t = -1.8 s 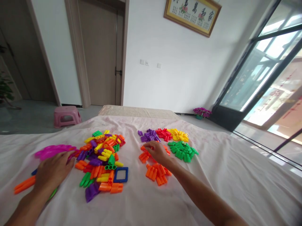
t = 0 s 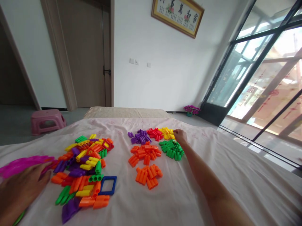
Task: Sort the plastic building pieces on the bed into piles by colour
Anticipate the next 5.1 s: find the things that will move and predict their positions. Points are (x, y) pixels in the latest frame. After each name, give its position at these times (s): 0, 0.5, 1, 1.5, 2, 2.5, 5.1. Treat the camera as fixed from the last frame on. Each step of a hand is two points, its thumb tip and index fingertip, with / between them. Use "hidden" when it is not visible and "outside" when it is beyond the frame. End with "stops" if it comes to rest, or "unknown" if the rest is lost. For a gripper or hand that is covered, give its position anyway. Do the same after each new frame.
blue square frame piece: (108, 185) (108, 185) (108, 185) (108, 185) (110, 184) (110, 182) (114, 178)
right hand: (176, 134)/(173, 132) (177, 133)/(175, 129) (132, 168)/(127, 161) (109, 190)/(105, 188) (114, 185)/(110, 171) (110, 182)/(106, 175) (178, 141)/(174, 137)

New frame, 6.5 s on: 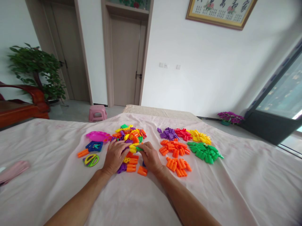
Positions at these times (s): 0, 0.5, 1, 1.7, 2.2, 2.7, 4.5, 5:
green tube building piece: (139, 149) (140, 148) (141, 151) (160, 135) (206, 144) (209, 148) hidden hidden
right hand: (140, 151)/(137, 147) (144, 151)/(139, 148) (141, 155)/(140, 148) (160, 139)/(162, 132) (206, 145)/(208, 141) (210, 147)/(209, 142) (146, 165)/(144, 152) (147, 165)/(144, 153)

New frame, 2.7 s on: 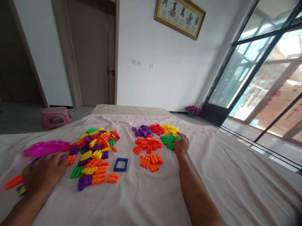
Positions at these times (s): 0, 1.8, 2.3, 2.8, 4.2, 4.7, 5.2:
blue square frame piece: (121, 164) (119, 162) hidden hidden (55, 159) stops
orange double-tube piece: (113, 178) (113, 178) (113, 178) (113, 176) (144, 142) (147, 141) hidden
right hand: (178, 137)/(177, 133) (116, 169)/(113, 156) (117, 169)/(114, 157) (112, 182)/(110, 172) (147, 145)/(144, 140) (150, 142)/(147, 143) (127, 160)/(123, 156)

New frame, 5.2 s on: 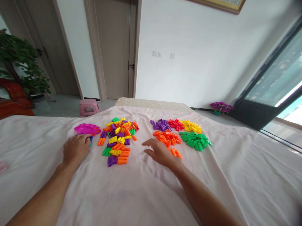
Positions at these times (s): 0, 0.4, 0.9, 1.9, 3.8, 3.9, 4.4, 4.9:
orange double-tube piece: (122, 161) (122, 161) (132, 162) (152, 158) hidden hidden hidden hidden
orange double-tube piece: (124, 154) (124, 154) (126, 156) (127, 156) hidden (128, 160) (157, 150) hidden
right hand: (146, 150)/(142, 145) (129, 168)/(123, 163) (132, 165)/(128, 163) (165, 147)/(156, 144) (129, 165)/(121, 160) (130, 164)/(125, 162) (159, 152)/(152, 150) (138, 154)/(130, 151)

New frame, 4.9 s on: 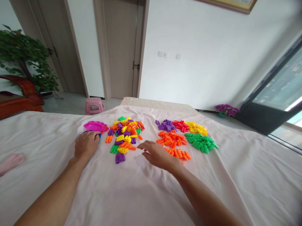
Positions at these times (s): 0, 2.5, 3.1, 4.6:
yellow tube building piece: (123, 150) (188, 121) hidden hidden
right hand: (145, 153)/(138, 149) (189, 121)/(187, 119) (136, 132)/(136, 129) (174, 140)/(170, 138)

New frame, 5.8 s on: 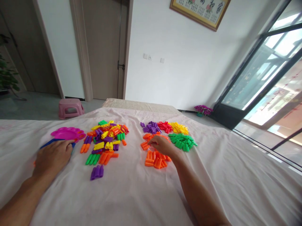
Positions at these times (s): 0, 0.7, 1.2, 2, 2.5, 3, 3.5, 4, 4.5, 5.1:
orange tube building piece: (105, 159) (105, 159) (106, 163) (147, 136) (150, 137) (151, 139) hidden hidden hidden hidden
right hand: (153, 144)/(148, 146) (124, 156)/(119, 154) (112, 165)/(109, 163) (146, 138)/(145, 137) (150, 141)/(151, 140) (152, 143)/(153, 143) (154, 143)/(154, 142) (153, 142)/(153, 141) (149, 157)/(147, 156) (159, 152)/(156, 153)

